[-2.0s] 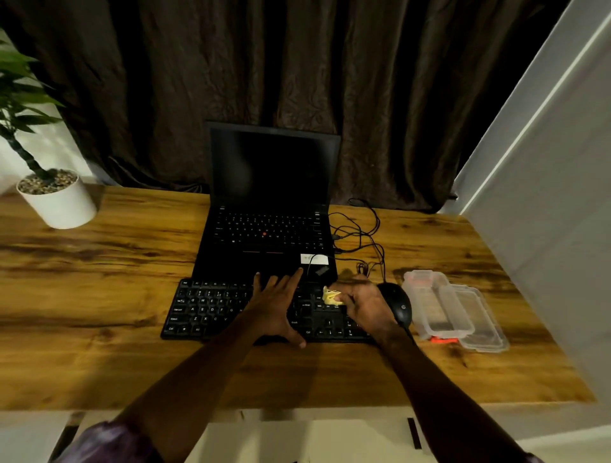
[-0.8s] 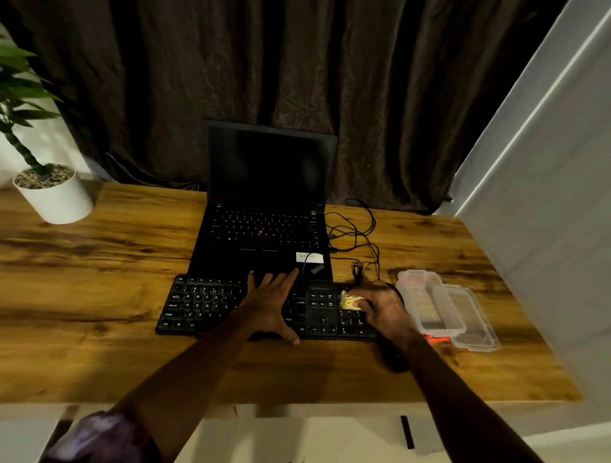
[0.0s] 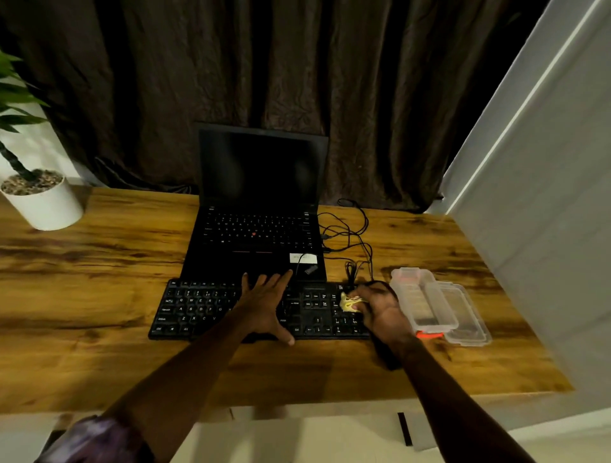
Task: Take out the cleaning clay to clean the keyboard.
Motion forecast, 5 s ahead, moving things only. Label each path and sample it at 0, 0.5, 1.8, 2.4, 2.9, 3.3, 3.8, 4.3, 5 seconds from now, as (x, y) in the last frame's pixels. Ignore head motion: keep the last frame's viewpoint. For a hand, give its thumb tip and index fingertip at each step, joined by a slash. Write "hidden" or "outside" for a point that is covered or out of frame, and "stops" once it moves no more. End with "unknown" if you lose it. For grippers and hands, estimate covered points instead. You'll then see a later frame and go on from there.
yellow cleaning clay: (350, 303) (350, 307) (346, 312) (348, 315) (343, 316) (314, 317) (311, 319) (310, 328) (347, 326)
right hand: (359, 304)/(349, 296) (357, 310)/(348, 298) (356, 314)/(346, 305) (355, 317)/(348, 307) (351, 318)/(342, 309) (321, 316)/(313, 307) (319, 318)/(308, 309) (321, 327)/(308, 313) (356, 325)/(347, 315)

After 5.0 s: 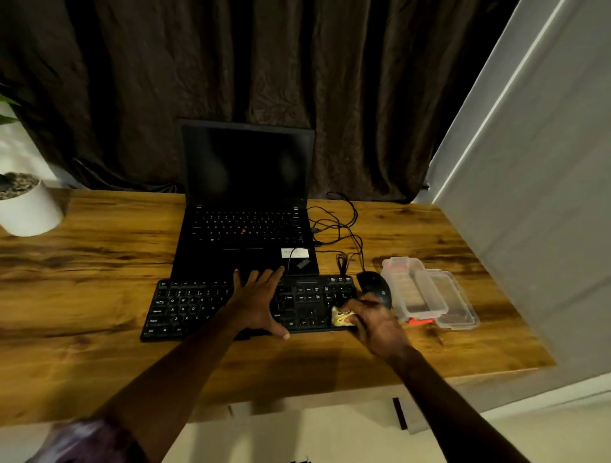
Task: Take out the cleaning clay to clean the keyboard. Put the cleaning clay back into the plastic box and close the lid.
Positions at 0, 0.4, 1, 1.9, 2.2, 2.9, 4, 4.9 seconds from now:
yellow cleaning clay: (342, 317) (333, 320) (349, 315) (344, 298) (355, 296) (423, 272) (428, 283) (445, 271)
left hand: (289, 336)/(281, 265) (288, 336)/(280, 265) (289, 336)/(281, 265) (302, 327)/(304, 267) (343, 297)/(344, 270) (391, 280)/(386, 262) (379, 293)/(404, 281) (376, 296)/(396, 274)
right hand: (350, 316)/(341, 306) (340, 318)/(331, 309) (354, 322)/(348, 306) (342, 299)/(342, 290) (353, 292)/(350, 283) (405, 283)/(408, 275) (409, 305)/(408, 292) (374, 335)/(390, 311)

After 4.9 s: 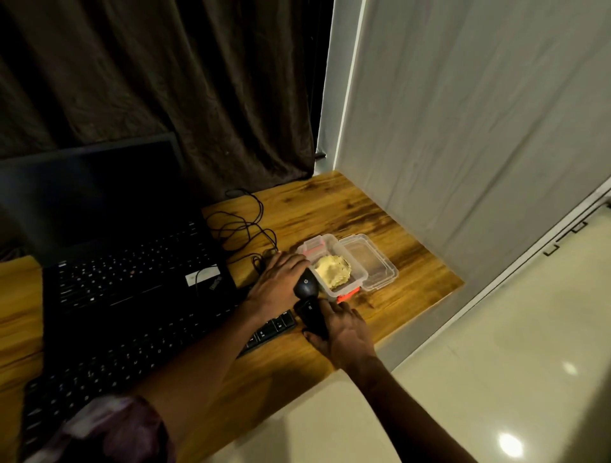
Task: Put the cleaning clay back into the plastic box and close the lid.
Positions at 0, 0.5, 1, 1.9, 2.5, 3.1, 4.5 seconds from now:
small flat black case with white lettering: (312, 317) (337, 278) (324, 264) (330, 268) stops
clear plastic lid: (368, 262) (368, 262) (368, 262) (364, 257) (332, 241) (327, 260) (333, 265)
left hand: (299, 289)/(310, 259) (289, 292)/(314, 260) (291, 292)/(320, 264) (289, 291)/(319, 262) (289, 291)/(320, 265) (297, 259)/(302, 237) (310, 249)/(294, 238)
right hand: (307, 330)/(316, 299) (327, 295)/(339, 262) (320, 270)/(329, 253) (364, 285)/(383, 262) (344, 252)/(342, 243) (327, 297)/(326, 271) (356, 269)/(360, 279)

